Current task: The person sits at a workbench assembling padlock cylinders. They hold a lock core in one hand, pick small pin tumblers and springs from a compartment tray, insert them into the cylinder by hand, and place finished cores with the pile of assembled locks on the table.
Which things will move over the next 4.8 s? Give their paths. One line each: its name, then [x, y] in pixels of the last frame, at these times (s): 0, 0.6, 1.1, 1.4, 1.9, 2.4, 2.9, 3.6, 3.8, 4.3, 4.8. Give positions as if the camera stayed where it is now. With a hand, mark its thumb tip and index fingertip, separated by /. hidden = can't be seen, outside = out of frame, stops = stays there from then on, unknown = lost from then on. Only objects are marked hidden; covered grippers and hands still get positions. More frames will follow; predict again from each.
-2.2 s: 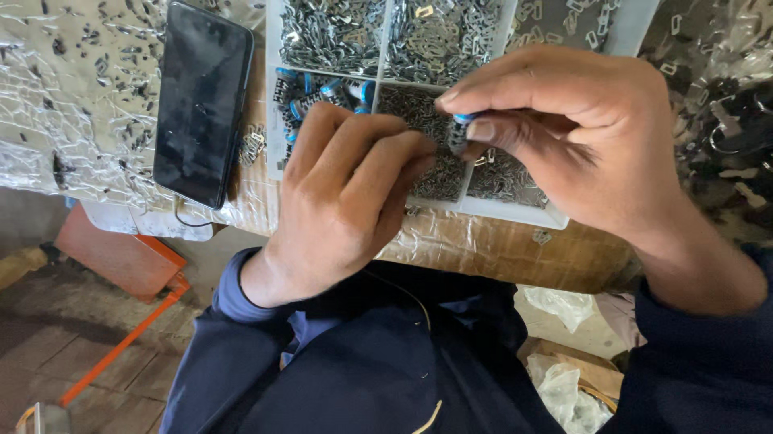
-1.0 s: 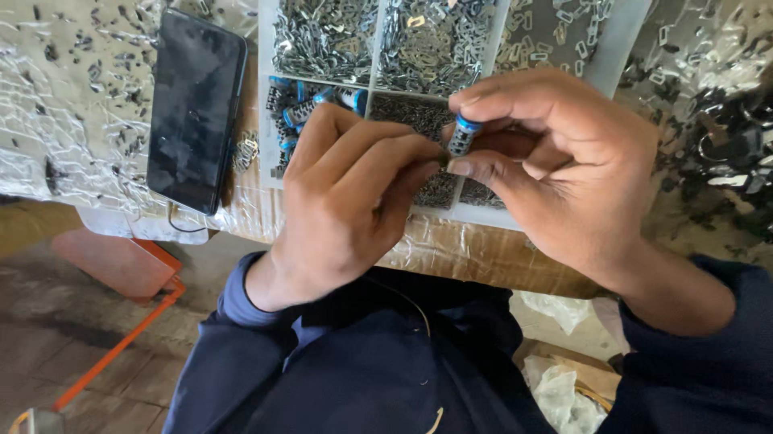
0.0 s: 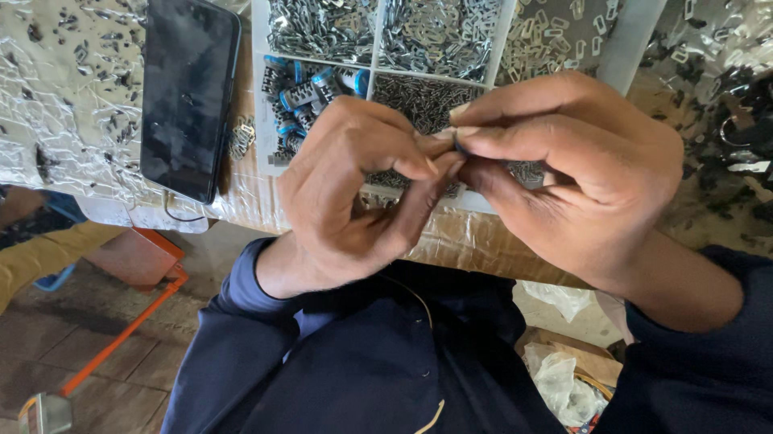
small metal lock core with blue cap: [458, 142] [468, 124] [466, 139] [462, 141] [458, 146] [468, 118] [466, 136] [468, 141] [469, 143] [477, 112] [467, 139]
left hand: [455, 155]/[424, 149] [448, 144]/[434, 129] [452, 148]/[435, 132] [446, 146]/[439, 129] [461, 167]/[434, 149] [439, 131]/[428, 111] [435, 141]/[430, 122] [436, 147]/[420, 134] [436, 152]/[424, 143] [440, 129]/[434, 116] [444, 152]/[429, 140]
right hand: [453, 151]/[473, 131] [468, 134]/[482, 99] [466, 145]/[477, 122] [461, 148]/[470, 116] [447, 156]/[459, 130] [457, 146]/[473, 82] [468, 140]/[482, 106] [465, 150]/[485, 114] [460, 151]/[482, 125] [473, 126]/[490, 81] [466, 145]/[483, 116]

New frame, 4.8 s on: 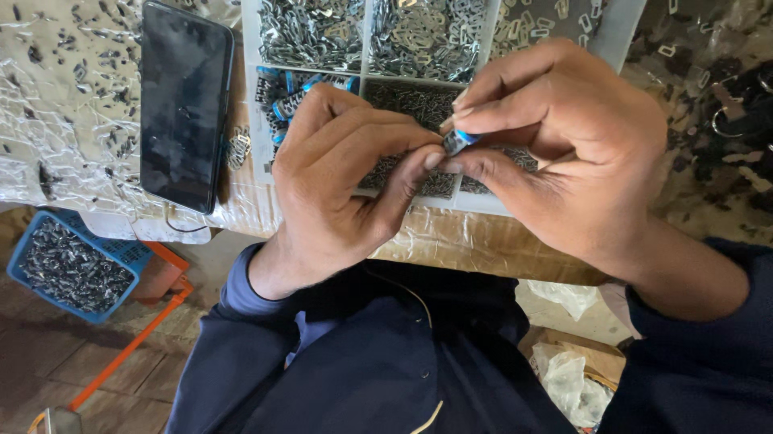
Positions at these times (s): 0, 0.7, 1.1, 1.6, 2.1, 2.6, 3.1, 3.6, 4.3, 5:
small metal lock core with blue cap: [458, 141] [486, 77] [536, 317] [503, 310] [658, 334] [607, 293] [564, 334] [540, 327] [476, 310] [480, 309]
two black-headed keys on a ring: hidden hidden hidden hidden [583, 283] [572, 259] stops
left hand: [436, 154]/[421, 143] [423, 137]/[427, 126] [552, 240]/[583, 226] [606, 177]/[602, 178] [512, 296]/[540, 292] [501, 261]/[523, 223] [493, 264]/[509, 220] [463, 257]/[487, 232] [395, 265]/[418, 256] [476, 313]/[490, 315]
right hand: [457, 147]/[472, 118] [477, 115]/[492, 52] [516, 330]/[547, 308] [490, 323]/[519, 305] [622, 332]/[680, 330] [579, 303]/[630, 292] [539, 341]/[585, 329] [519, 340]/[560, 321] [458, 329]/[488, 298] [465, 325]/[486, 294]

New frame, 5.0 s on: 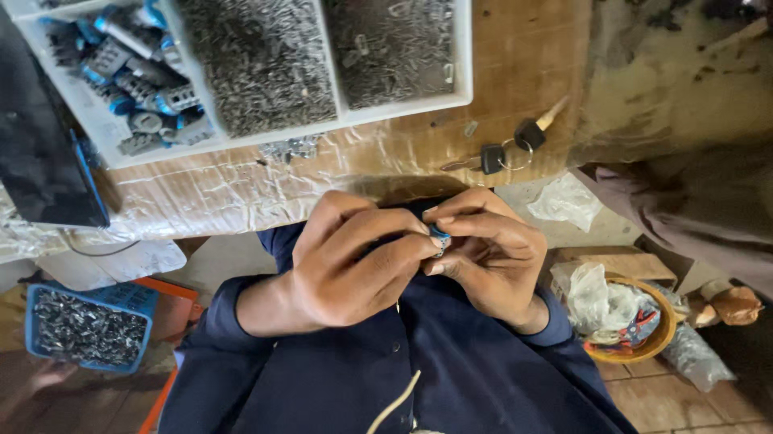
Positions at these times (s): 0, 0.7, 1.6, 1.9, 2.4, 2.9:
small metal lock core with blue cap: [438, 240] [497, 250] [356, 279] [402, 245] [396, 258] [382, 241]
left hand: [424, 243]/[430, 239] [425, 201]/[438, 156] [342, 288]/[328, 265] [327, 211]/[295, 158] [315, 225]/[297, 190] [301, 236]/[294, 224]
right hand: [429, 262]/[438, 221] [483, 266]/[502, 229] [372, 287]/[355, 260] [400, 265]/[399, 226] [393, 279]/[394, 238] [381, 265]/[382, 217]

